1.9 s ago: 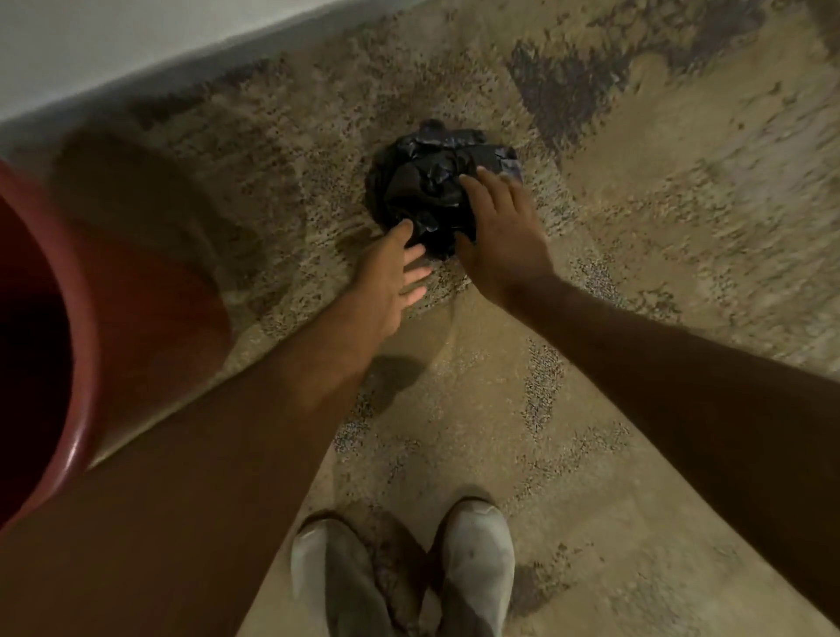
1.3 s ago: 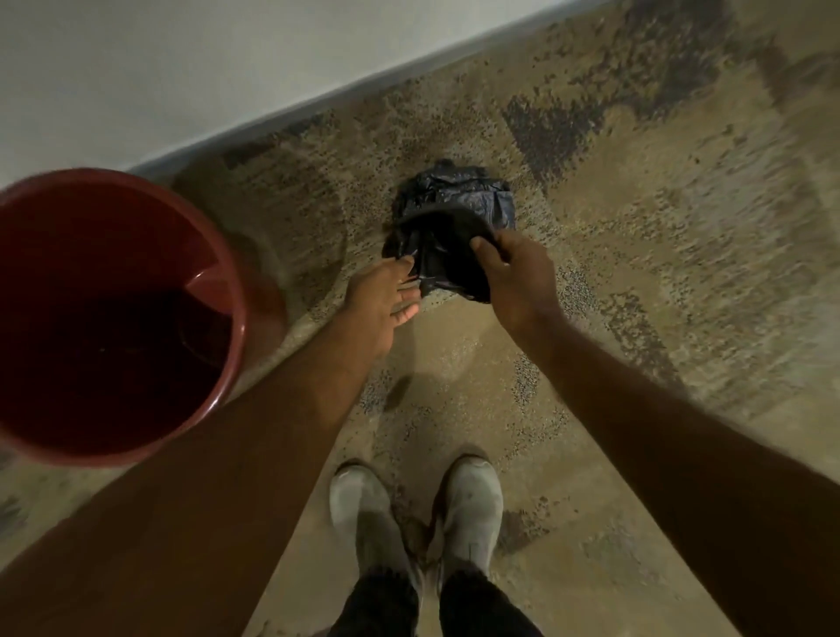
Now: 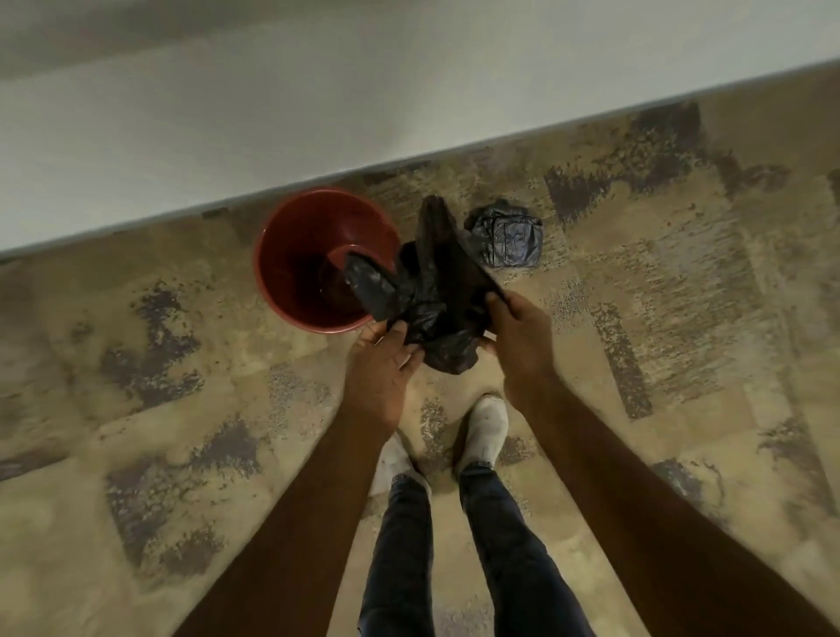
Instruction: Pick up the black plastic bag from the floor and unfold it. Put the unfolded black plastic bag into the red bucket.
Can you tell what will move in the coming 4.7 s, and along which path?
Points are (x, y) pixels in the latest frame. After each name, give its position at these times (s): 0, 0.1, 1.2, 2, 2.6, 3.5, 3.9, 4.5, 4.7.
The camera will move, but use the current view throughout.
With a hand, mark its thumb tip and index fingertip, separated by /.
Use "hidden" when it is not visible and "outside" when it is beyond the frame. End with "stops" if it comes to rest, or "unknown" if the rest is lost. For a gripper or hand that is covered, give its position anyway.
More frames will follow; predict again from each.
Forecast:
black plastic bag: (436, 292) (433, 295) (396, 323) (373, 316) (324, 278) (322, 327) (304, 268) (326, 281) (318, 275)
left hand: (404, 328)/(406, 314) (376, 334)/(377, 320) (338, 355)/(294, 321) (219, 283)/(239, 301) (191, 283)/(224, 309) (149, 300)/(175, 302) (180, 305)/(207, 324) (206, 306)/(236, 327) (225, 314)/(247, 345)
right hand: (493, 300)/(477, 295) (513, 301)/(497, 291) (424, 256)/(401, 276) (473, 254)/(512, 228) (483, 233)/(481, 224) (411, 227)/(393, 224) (403, 214)/(380, 214) (412, 212)/(394, 212) (386, 216)/(377, 230)

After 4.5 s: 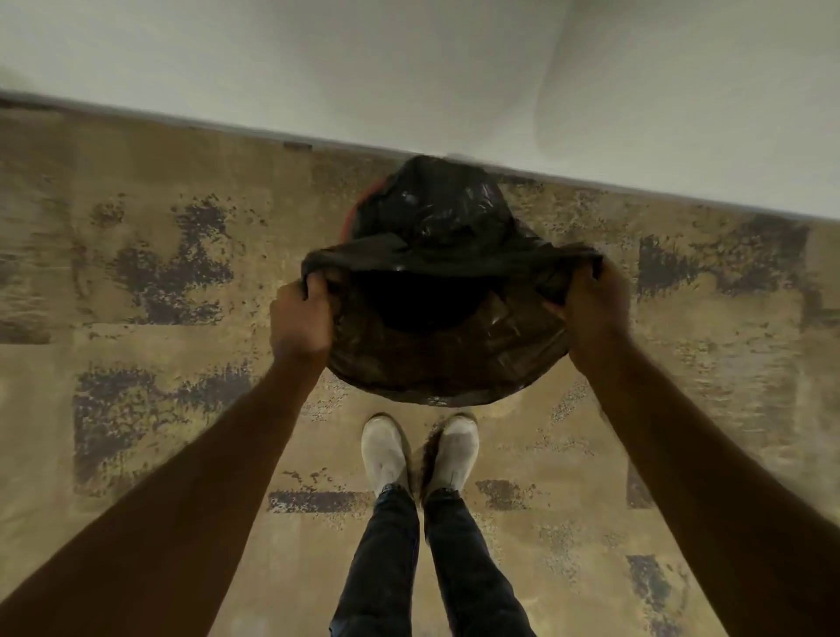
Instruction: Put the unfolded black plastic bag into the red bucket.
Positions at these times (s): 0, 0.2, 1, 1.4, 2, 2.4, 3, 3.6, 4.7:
black plastic bag: (444, 289) (437, 279) (428, 262) (430, 270) (423, 255) (429, 286) (426, 273) (426, 278) (424, 271)
left hand: (312, 271)/(329, 302) (327, 287)/(330, 325) (305, 212)/(329, 262) (337, 262)/(343, 301) (312, 264)/(317, 265) (324, 319)/(334, 314) (318, 246)/(339, 265) (334, 283)/(345, 274) (367, 234)/(380, 256)
right hand: (579, 258)/(561, 251) (551, 251)/(537, 264) (549, 187)/(535, 194) (527, 231)/(521, 240) (525, 246)/(513, 250) (536, 280)/(519, 277) (525, 247)/(514, 245) (523, 247)/(505, 248) (511, 237)/(507, 235)

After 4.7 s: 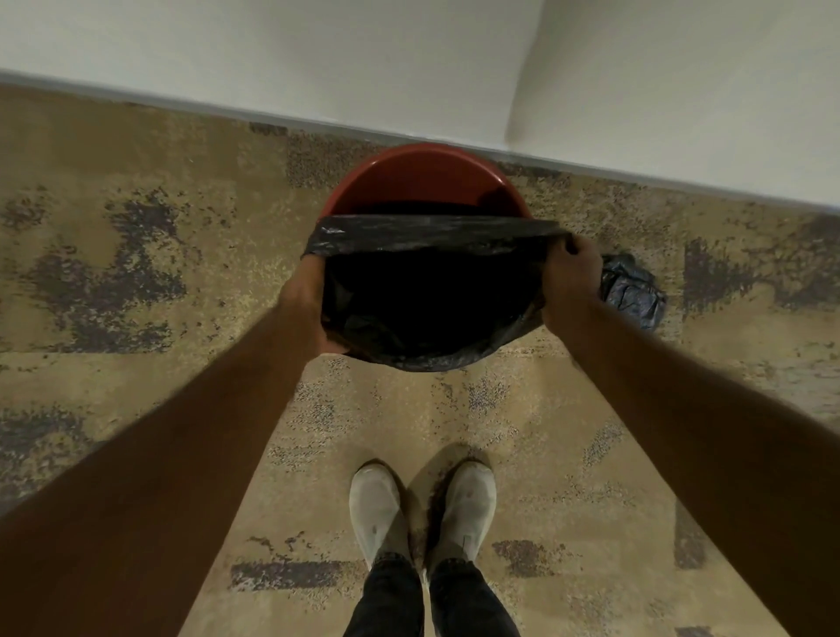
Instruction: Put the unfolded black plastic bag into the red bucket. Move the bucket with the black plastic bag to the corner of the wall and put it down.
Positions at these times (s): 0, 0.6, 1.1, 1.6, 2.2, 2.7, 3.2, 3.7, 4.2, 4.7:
black plastic bag: (433, 286) (426, 266) (421, 254) (429, 260) (423, 255) (428, 270) (335, 326) outside outside outside
red bucket: (425, 217) (425, 217) (425, 217) (425, 217) (425, 217) (427, 273) (310, 339) outside outside outside
left hand: (352, 233)/(373, 265) (333, 191)/(322, 232) (334, 183)/(332, 177) (341, 206)/(352, 214) (291, 252)/(309, 255) (357, 340)/(355, 329) (237, 438)/(230, 417) outside outside outside
right hand: (553, 238)/(545, 236) (528, 168)/(523, 158) (496, 131)/(491, 133) (475, 159)/(481, 166) (523, 221)/(516, 230) (512, 317)/(516, 311) (465, 370)/(474, 359) (97, 324)/(104, 311) outside outside

